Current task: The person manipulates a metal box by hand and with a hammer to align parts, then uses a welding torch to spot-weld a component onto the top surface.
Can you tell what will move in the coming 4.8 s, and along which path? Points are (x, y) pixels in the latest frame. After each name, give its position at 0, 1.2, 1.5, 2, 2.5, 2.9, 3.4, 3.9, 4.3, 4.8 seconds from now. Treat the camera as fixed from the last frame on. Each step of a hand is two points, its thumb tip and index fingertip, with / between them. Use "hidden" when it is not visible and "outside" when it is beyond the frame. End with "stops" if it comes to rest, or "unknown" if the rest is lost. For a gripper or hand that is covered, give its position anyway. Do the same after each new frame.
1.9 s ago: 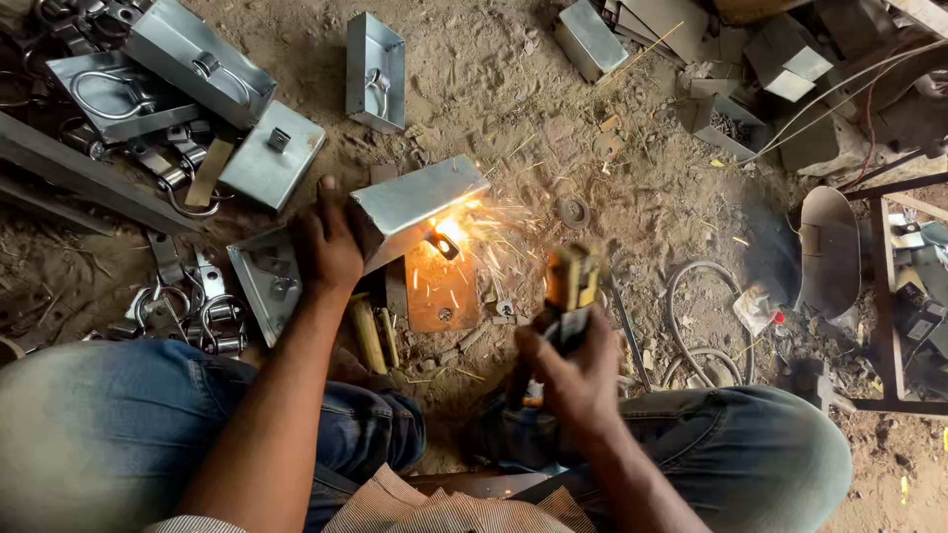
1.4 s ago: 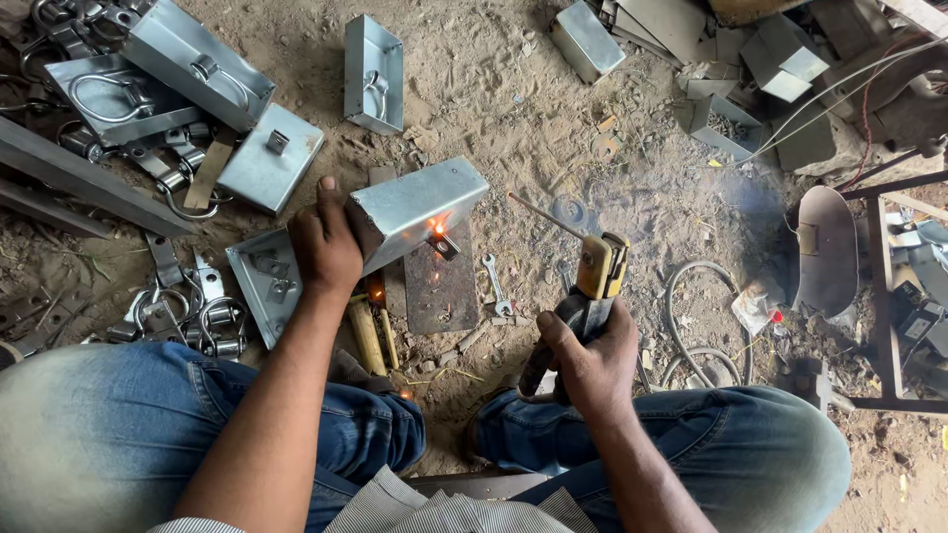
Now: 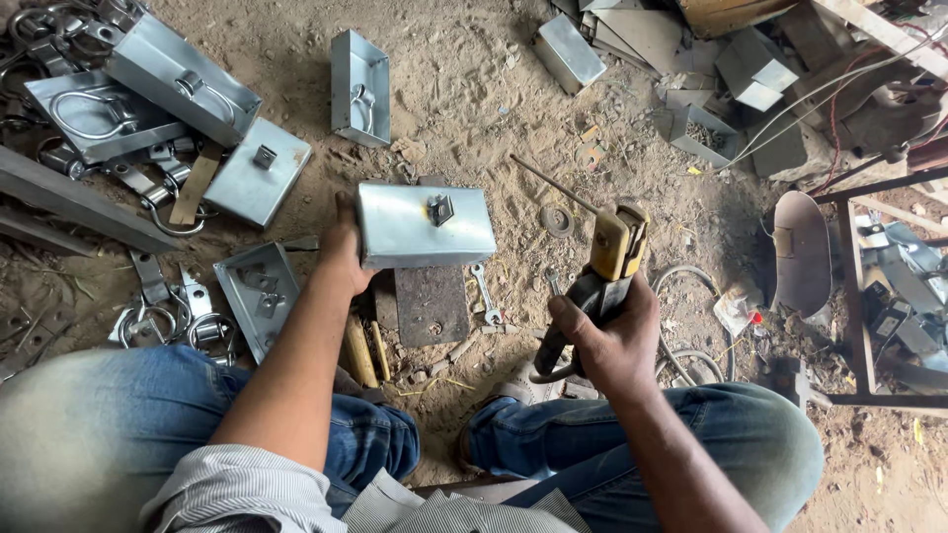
yellow and black welding electrode holder: (600, 281) (541, 311) (527, 310) (520, 319) (525, 316) (513, 314) (513, 312) (535, 316) stops
left hand: (336, 195)/(368, 207) (303, 196)/(312, 207) (402, 251)/(378, 227) (515, 395)/(504, 368) (511, 394)/(507, 371) (511, 390)/(502, 370) (502, 395)/(491, 360) (508, 397)/(508, 366) (512, 388)/(503, 370) (521, 392)/(506, 369)
right hand: (556, 306)/(586, 288) (498, 332)/(529, 306) (486, 329)/(512, 306) (485, 342)/(513, 318) (489, 341)/(515, 311) (483, 343)/(508, 315) (480, 341)/(502, 307) (500, 341)/(518, 325) stops

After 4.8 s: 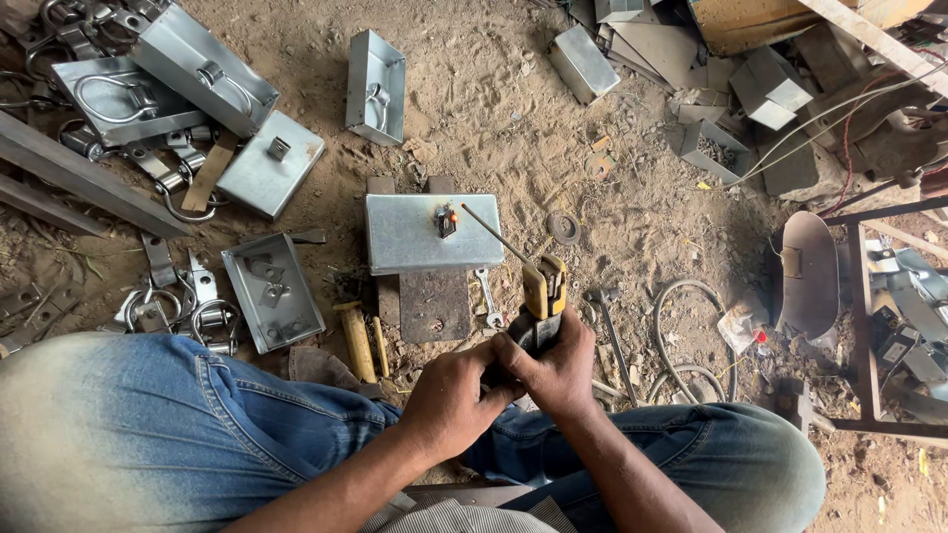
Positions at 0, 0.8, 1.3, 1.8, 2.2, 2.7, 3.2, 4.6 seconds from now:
galvanized metal box with welded tab: (434, 232) (434, 232) (434, 232) (434, 232) (434, 232) (434, 232) (434, 232) (402, 216)
yellow and black welding electrode holder: (539, 312) (577, 245) (555, 269) (557, 291) stops
left hand: (524, 389)/(510, 367) (487, 449)/(487, 411) (483, 452)/(478, 419) (460, 457)/(475, 414) (439, 444)/(452, 400) (419, 422)/(423, 370) (429, 425)/(442, 374) (323, 206)/(341, 224)
right hand: (499, 339)/(523, 320) (578, 258)/(581, 251) (553, 284)/(558, 277) (561, 263)/(564, 249) (580, 207)/(578, 192) (600, 262)/(596, 236) (598, 271)/(594, 237) (826, 257)/(834, 229)

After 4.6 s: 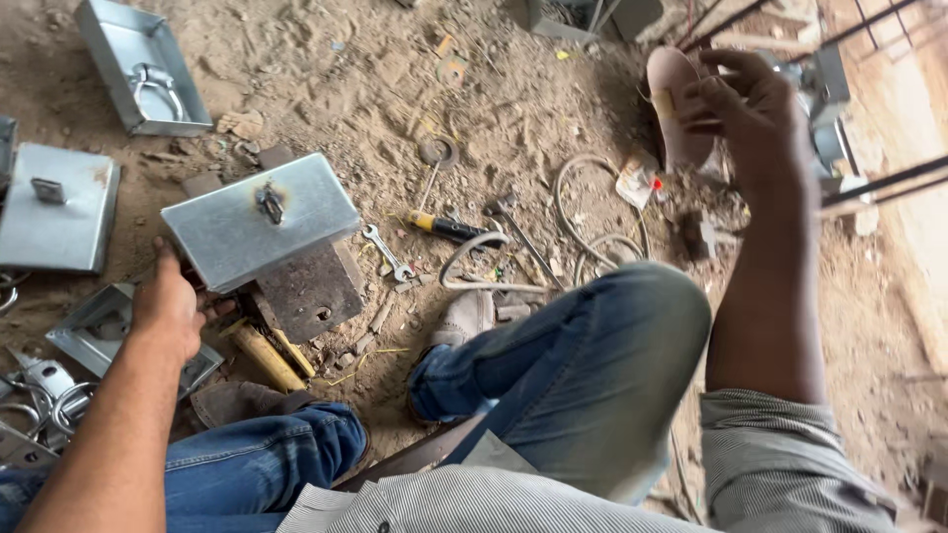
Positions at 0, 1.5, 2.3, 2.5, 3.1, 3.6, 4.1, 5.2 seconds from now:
galvanized metal box with welded tab: (261, 221) (275, 213) (302, 219) (298, 216) (284, 193) (289, 246) (300, 240) (291, 246)
ball-peen hammer with metal handle: (526, 243) (544, 217) (562, 144) (576, 77) (505, 47) (483, 114) (481, 166) (424, 162)
left hand: (162, 246)/(199, 255) (200, 246)/(227, 244) (227, 256)/(258, 259) (224, 251)/(256, 255) (219, 188)/(258, 187) (275, 212)/(276, 215) (293, 205)/(286, 214) (288, 215)/(284, 220)
right hand: (672, 102)/(672, 71) (591, 232)/(595, 234) (598, 184)/(588, 186) (601, 142)/(593, 158) (518, 109)/(525, 135) (490, 156)/(489, 192) (477, 189)/(484, 229) (434, 191)/(451, 231)

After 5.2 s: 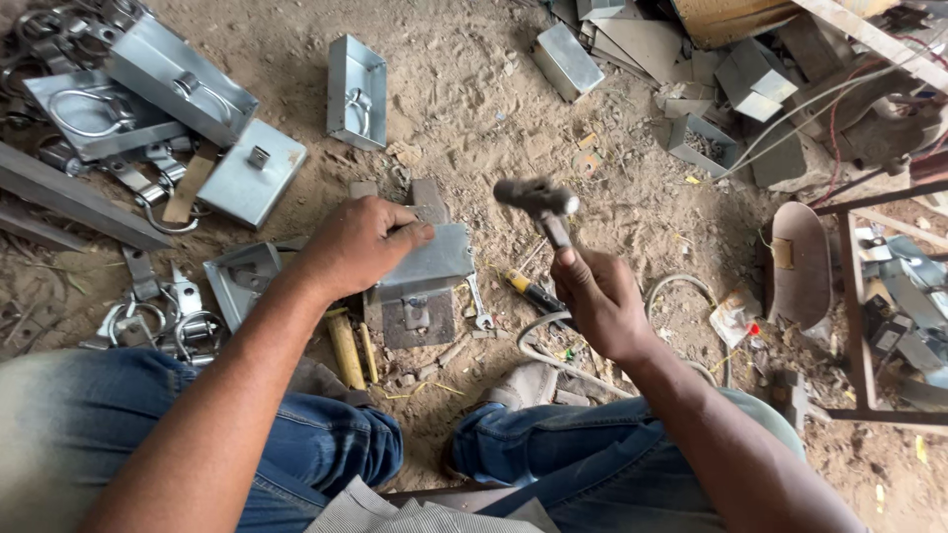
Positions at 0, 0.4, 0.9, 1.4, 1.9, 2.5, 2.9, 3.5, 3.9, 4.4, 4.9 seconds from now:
galvanized metal box with welded tab: (421, 261) (425, 262) (417, 263) (418, 263) (421, 262) (419, 266) (417, 267) (415, 273) (431, 221) (437, 226) (430, 220)
ball-peen hammer with metal handle: (552, 228) (543, 234) (556, 222) (526, 243) (530, 250) (534, 274) (518, 294) (553, 248) (553, 244) (550, 259) (521, 255)
left hand: (429, 234)/(420, 236) (432, 233)/(420, 232) (430, 233)/(422, 231) (431, 230)/(425, 230) (433, 233)/(426, 230) (432, 236)/(423, 236) (429, 232)/(421, 239) (418, 226)/(410, 248) (410, 212)/(413, 220) (426, 225)/(421, 229) (423, 222)/(419, 226)
right hand: (563, 258)/(561, 298) (557, 260)/(559, 300) (561, 250)/(561, 292) (550, 259)/(546, 301) (551, 270)/(563, 315) (557, 282)/(573, 325) (544, 292)/(562, 325) (568, 265)/(585, 303) (570, 263)/(580, 301) (561, 275)/(568, 317) (547, 271)/(562, 317)

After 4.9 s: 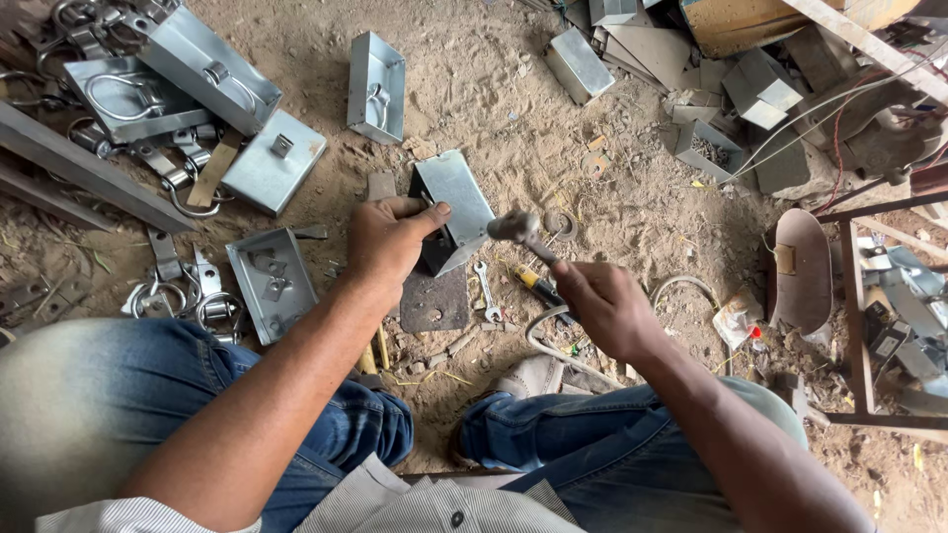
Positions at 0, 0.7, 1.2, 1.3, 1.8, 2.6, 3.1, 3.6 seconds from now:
ball-peen hammer with metal handle: (539, 249) (534, 246) (588, 220) (569, 235) (513, 267) (512, 273) (551, 252) (509, 264)
right hand: (564, 266)/(577, 311) (557, 267)/(571, 313) (599, 252)/(591, 292) (581, 257)/(576, 299) (545, 276)/(550, 317) (537, 284)/(551, 321) (560, 270)/(557, 308) (542, 277)/(546, 315)

